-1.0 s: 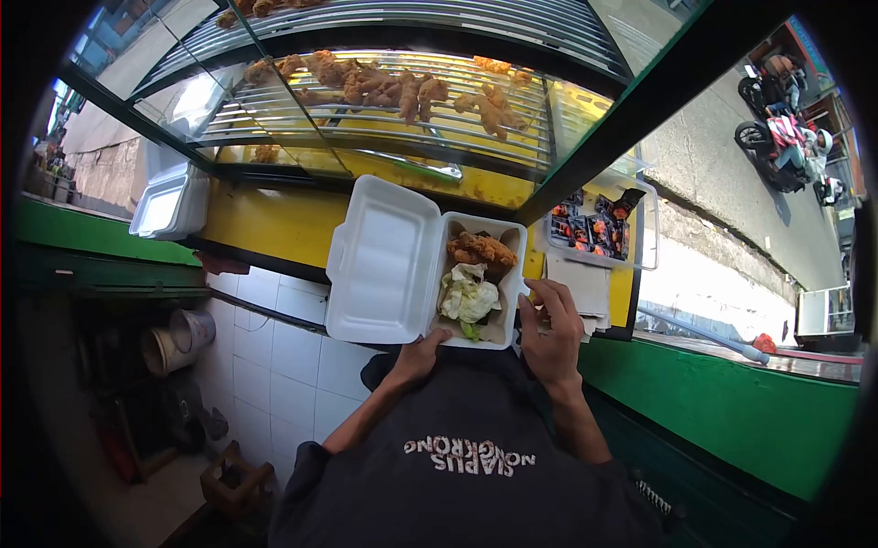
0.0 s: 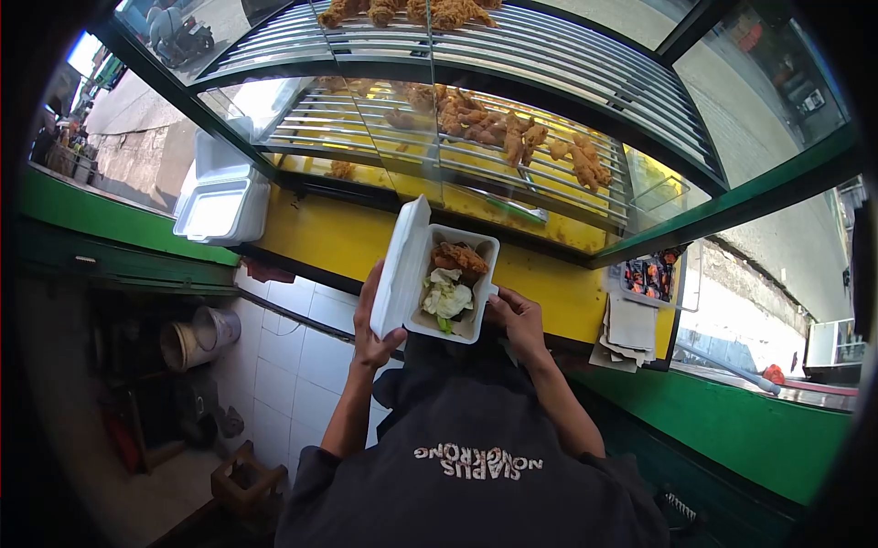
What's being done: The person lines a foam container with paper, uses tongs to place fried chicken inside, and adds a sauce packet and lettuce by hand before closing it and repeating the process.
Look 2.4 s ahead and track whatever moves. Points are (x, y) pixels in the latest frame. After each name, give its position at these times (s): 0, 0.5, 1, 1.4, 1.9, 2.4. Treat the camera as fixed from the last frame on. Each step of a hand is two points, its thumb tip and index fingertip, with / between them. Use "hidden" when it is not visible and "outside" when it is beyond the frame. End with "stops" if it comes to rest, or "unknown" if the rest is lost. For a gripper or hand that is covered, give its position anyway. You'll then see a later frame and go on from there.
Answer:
white foam clamshell container with chicken and lettuce: (439, 278) (460, 281) (460, 282) (460, 279) (403, 264) (382, 290)
left hand: (403, 330)/(381, 267) (467, 327)/(474, 299) (469, 328)/(475, 299) (475, 342)/(480, 298) (365, 306)/(377, 268) (350, 317)/(330, 299)
right hand: (493, 297)/(488, 288) (505, 290)/(497, 286) (502, 290)/(497, 287) (493, 261)/(505, 248) (459, 272)/(478, 253) (423, 287)/(434, 279)

